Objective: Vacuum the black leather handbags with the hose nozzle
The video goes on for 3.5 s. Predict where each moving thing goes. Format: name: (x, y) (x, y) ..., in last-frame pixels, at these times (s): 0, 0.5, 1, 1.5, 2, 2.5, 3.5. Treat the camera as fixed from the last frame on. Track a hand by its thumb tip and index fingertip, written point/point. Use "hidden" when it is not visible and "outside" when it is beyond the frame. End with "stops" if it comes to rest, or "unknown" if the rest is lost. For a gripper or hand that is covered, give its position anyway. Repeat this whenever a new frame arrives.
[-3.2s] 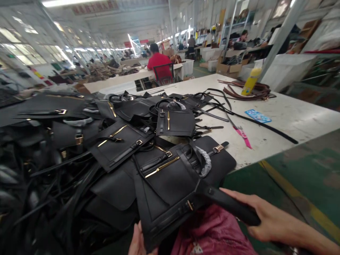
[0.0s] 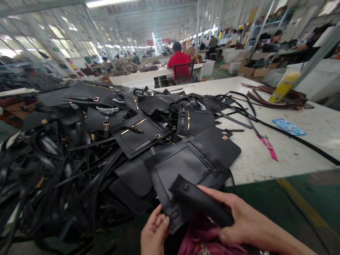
black vacuum hose nozzle: (201, 200) (182, 229) (249, 190) (210, 158) (208, 138) (203, 139) (202, 140)
left hand: (170, 217)/(165, 205) (171, 212)/(169, 219) unknown
right hand: (223, 248)/(197, 190) outside/(187, 232) (272, 225)/(242, 178) (215, 169)/(202, 148) (209, 149)/(205, 129) (207, 150)/(202, 132) (207, 154)/(204, 133)

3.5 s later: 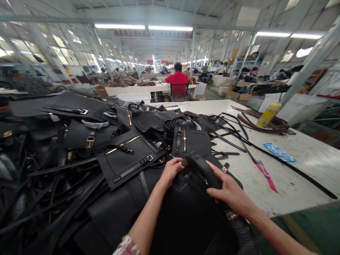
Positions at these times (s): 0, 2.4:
black vacuum hose nozzle: (205, 171) outside
black leather handbag with gold zipper: (191, 209) (182, 201)
left hand: (182, 164)/(184, 161) (214, 237)/(219, 215)
right hand: (211, 191)/(206, 161) outside/(310, 238)

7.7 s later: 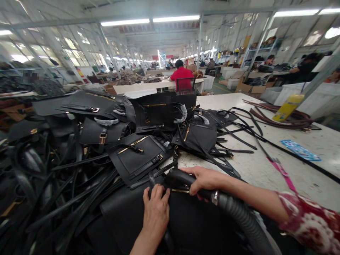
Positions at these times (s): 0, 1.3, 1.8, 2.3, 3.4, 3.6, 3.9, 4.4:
black vacuum hose nozzle: (187, 181) (208, 182) outside hidden outside outside outside outside
black leather handbag with gold zipper: (199, 216) (219, 222) (223, 226) (227, 228) (223, 224) (219, 219) (214, 227) (208, 222)
left hand: (164, 200)/(172, 190) outside/(145, 240) outside outside outside outside outside outside
right hand: (196, 197)/(177, 172) (213, 202)/(198, 167) outside/(215, 254) unknown

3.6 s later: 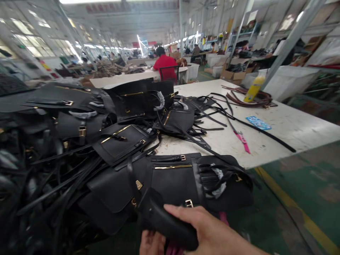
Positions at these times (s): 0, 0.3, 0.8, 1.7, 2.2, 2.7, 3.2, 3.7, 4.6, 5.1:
black vacuum hose nozzle: (167, 222) (239, 192) (280, 241) (238, 224) (266, 221) (247, 224) (255, 225) (245, 212) (242, 197) (226, 198)
black leather handbag with gold zipper: (194, 183) (192, 190) (190, 187) (190, 183) (190, 182) (192, 179) (194, 176) (191, 174) (187, 166) (184, 163)
left hand: (165, 229)/(157, 223) (204, 219)/(202, 213) (204, 208)/(212, 208) (206, 207)/(210, 206) (206, 216)/(214, 208) (206, 208)/(210, 208) (206, 196)/(211, 199) (206, 190)/(208, 191) (198, 184)/(201, 184) (192, 189)/(195, 191)
right hand: outside/(166, 206) (260, 229)/(235, 179) outside/(266, 221) outside/(231, 207) outside/(261, 210) outside/(242, 212) outside/(251, 212) (260, 250)/(239, 201) (270, 237)/(241, 185) (256, 228)/(222, 189)

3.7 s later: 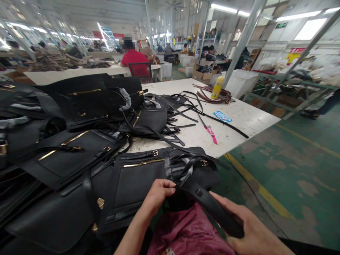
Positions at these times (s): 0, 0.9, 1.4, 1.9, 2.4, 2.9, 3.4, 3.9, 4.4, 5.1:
black vacuum hose nozzle: (211, 205) (208, 191) (195, 195) (198, 196) (201, 193) (203, 196) (205, 215) (197, 211) (201, 199) (190, 201)
black leather handbag with gold zipper: (158, 181) (155, 172) (154, 169) (156, 169) (156, 169) (155, 170) (155, 170) (156, 170) (156, 170) (161, 180)
left hand: (177, 192)/(179, 192) (169, 187)/(172, 187) (164, 194)/(168, 195) (167, 197)/(172, 201) (167, 195)/(170, 200) (172, 197)/(173, 198) (171, 201)/(168, 196) (167, 192)/(167, 199) (169, 193)/(169, 196) (178, 201)/(177, 200)
right hand: (224, 239)/(206, 195) (230, 223)/(207, 179) (221, 218)/(191, 187) (223, 216)/(194, 185) (221, 218)/(196, 183) (217, 223)/(198, 187) (217, 246)/(202, 206) (206, 242)/(192, 202) (218, 227)/(196, 187) (202, 228)/(182, 189)

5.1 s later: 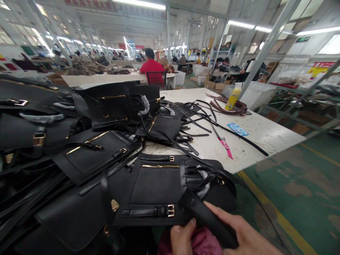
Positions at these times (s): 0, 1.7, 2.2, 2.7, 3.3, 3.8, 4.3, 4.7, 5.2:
black vacuum hose nozzle: (210, 220) (146, 183) (146, 229) (133, 242) (240, 185) (225, 195) (215, 178) (193, 170) (181, 151)
black leather handbag with gold zipper: (174, 190) (173, 202) (176, 198) (159, 191) (137, 183) (142, 189) stops
left hand: (192, 216)/(190, 215) (153, 226)/(148, 228) (149, 230)/(147, 230) unknown
right hand: (225, 254)/(201, 204) (152, 196)/(138, 175) (168, 249)/(140, 217) outside/(129, 238) (252, 215)/(242, 174) (244, 227)/(220, 182) (221, 192)/(206, 163) (200, 181)/(188, 159) (183, 160)/(178, 142)

